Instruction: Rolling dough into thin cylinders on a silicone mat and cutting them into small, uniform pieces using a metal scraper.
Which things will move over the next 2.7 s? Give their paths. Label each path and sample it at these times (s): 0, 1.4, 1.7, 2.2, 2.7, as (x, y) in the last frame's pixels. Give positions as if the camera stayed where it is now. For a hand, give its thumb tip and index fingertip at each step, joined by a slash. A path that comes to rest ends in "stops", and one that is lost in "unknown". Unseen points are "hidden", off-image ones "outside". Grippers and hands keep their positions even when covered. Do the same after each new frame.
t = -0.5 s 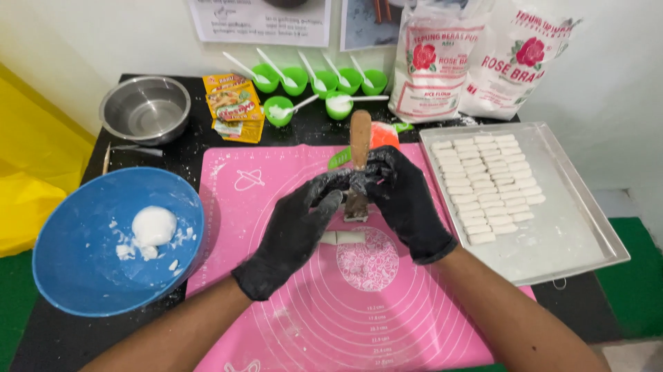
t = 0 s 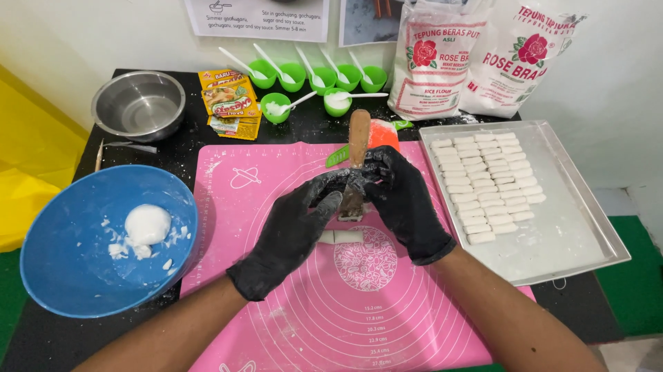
metal scraper with wooden handle: (356, 166) (350, 174) (349, 175) (349, 177) (348, 181)
right hand: (359, 174)/(368, 158) (361, 189)/(358, 175) (358, 187)/(358, 175) (358, 189)/(359, 177) (360, 196)/(356, 177)

